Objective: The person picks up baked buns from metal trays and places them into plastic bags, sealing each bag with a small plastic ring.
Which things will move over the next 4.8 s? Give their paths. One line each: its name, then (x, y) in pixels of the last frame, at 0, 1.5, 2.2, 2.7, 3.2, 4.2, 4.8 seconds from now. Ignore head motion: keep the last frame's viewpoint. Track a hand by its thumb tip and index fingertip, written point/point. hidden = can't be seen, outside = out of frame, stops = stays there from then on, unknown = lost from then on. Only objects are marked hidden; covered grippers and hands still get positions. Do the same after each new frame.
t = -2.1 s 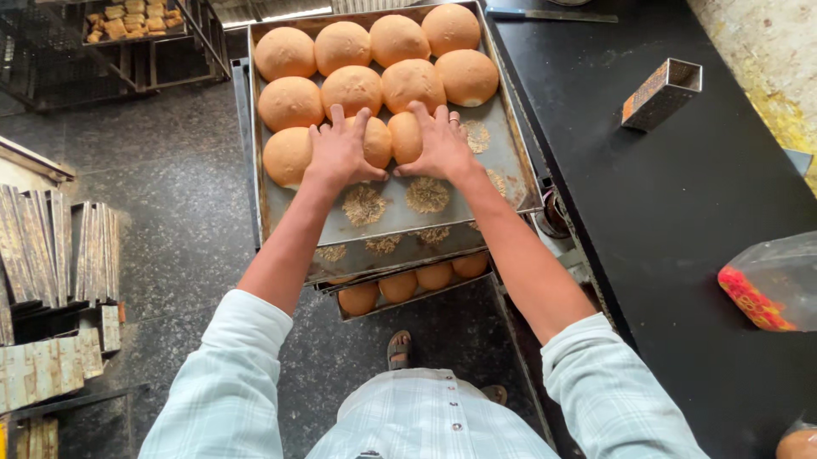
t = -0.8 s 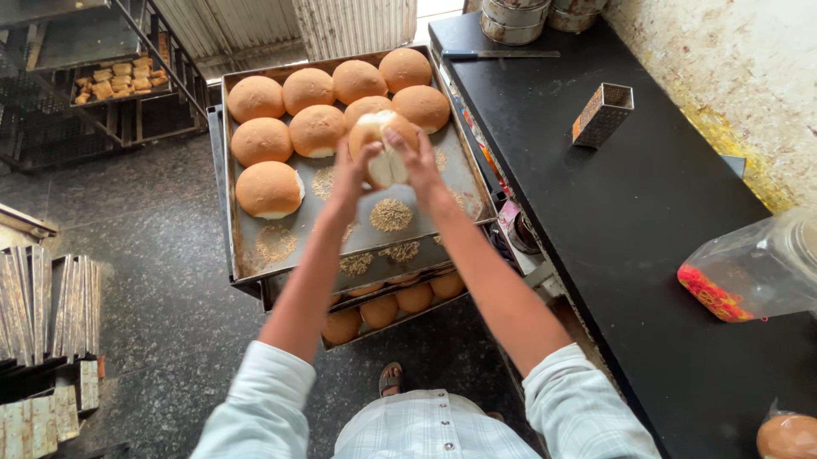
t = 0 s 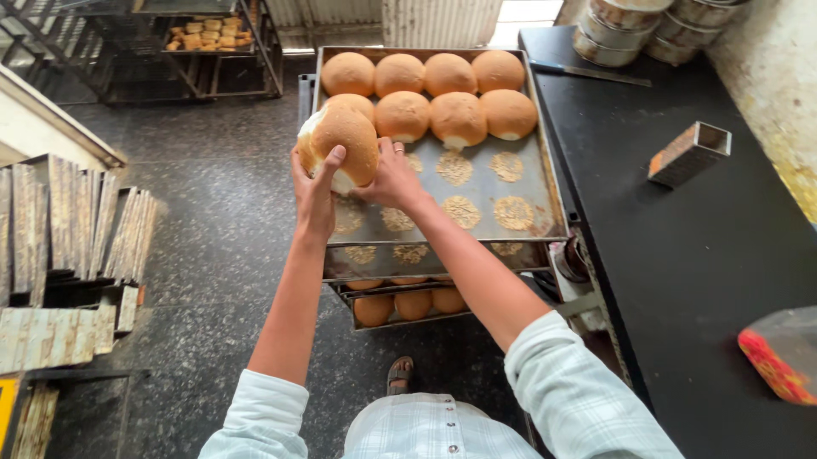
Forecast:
round baked bun: (317, 148) (635, 210) outside outside outside outside outside
round baked bun: (345, 145) (673, 226) outside outside outside outside outside
round baked bun: (354, 182) (746, 261) outside outside outside hidden hidden
left hand: (336, 150)/(312, 133) (676, 258)/(629, 183) outside outside outside outside outside
right hand: (353, 190)/(363, 142) (706, 268)/(737, 250) outside outside outside outside outside

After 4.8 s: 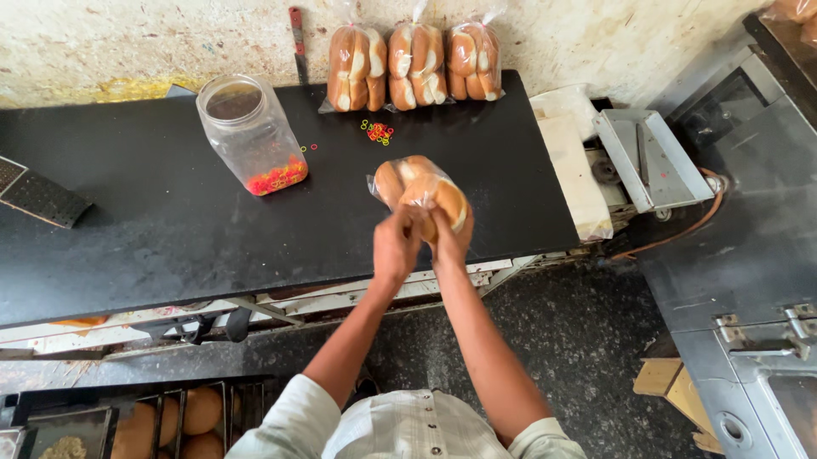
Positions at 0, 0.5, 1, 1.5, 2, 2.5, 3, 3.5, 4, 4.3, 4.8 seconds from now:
clear plastic bag of buns: (416, 194) (416, 202) (404, 208) (395, 208) (386, 204) (363, 163) (355, 145) (355, 143) (339, 141) stops
left hand: (418, 212)/(412, 218) (444, 243)/(442, 238) (378, 212)/(387, 218) (395, 227)/(395, 224) (379, 245)/(377, 230) (324, 128)/(319, 128) (347, 90)/(341, 94) (358, 108)/(363, 100) (356, 152)/(336, 107) (354, 134)/(341, 127) (342, 114)/(339, 117)
right hand: (434, 205)/(451, 194) (419, 210)/(446, 179) (382, 228)/(429, 184) (388, 223)/(416, 196) (387, 217)/(413, 181) (413, 168)/(411, 160) (403, 111)/(412, 90) (365, 148)/(371, 114) (333, 126)/(332, 114) (367, 90)/(365, 91) (382, 124)/(386, 124)

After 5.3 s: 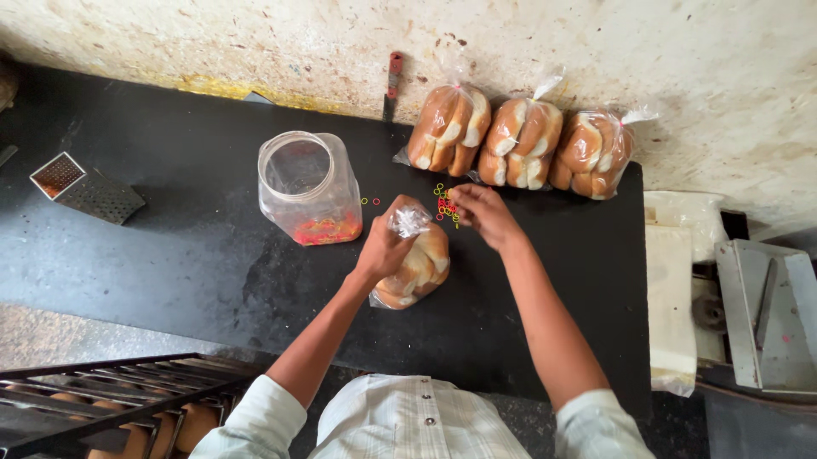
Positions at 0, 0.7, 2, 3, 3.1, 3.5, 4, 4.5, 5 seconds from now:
clear plastic bag of buns: (411, 261) (418, 263) (408, 277) (401, 268) (403, 268) (395, 268) (407, 263) stops
small elastic ring: (448, 200) (438, 218) (401, 238) hidden hidden hidden hidden hidden hidden
left hand: (423, 229)/(420, 212) (420, 230)/(428, 215) (396, 241)/(402, 225) (385, 242)/(379, 211) (378, 230)/(375, 206) (396, 257)/(405, 227) (400, 249)/(401, 230) (375, 232)/(371, 207) (394, 257)/(408, 236)
right hand: (457, 195)/(453, 196) (445, 219)/(442, 221) (413, 258)/(407, 221) (397, 273)/(391, 244) (396, 269)/(392, 240) (399, 273)/(415, 211) (405, 276)/(405, 224) (387, 269)/(394, 246) (391, 275)/(417, 207)

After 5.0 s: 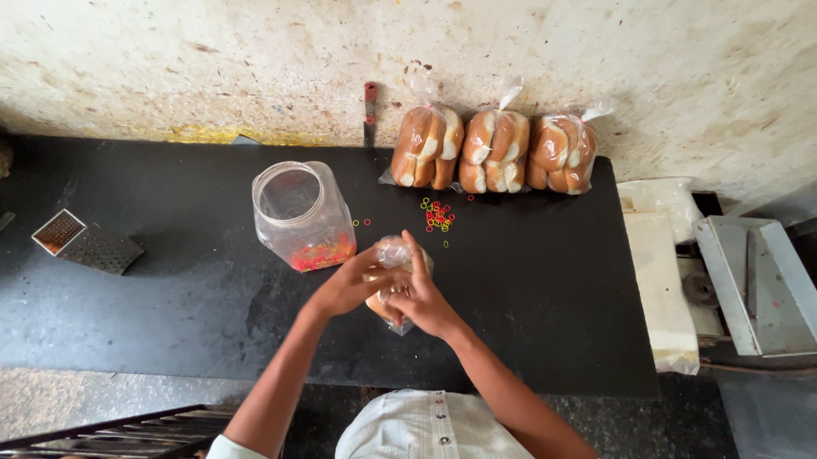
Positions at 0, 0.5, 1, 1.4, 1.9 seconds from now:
clear plastic bag of buns: (398, 283) (400, 219) (385, 142) (379, 141) (368, 138)
left hand: (389, 279)/(401, 258) (398, 175)/(406, 172) (385, 89)/(393, 104) (370, 107)/(353, 88) (344, 135)/(335, 112)
right hand: (387, 296)/(407, 230) (419, 252)/(452, 189) (388, 167)/(414, 139) (396, 162)/(412, 160) (419, 181)/(415, 178)

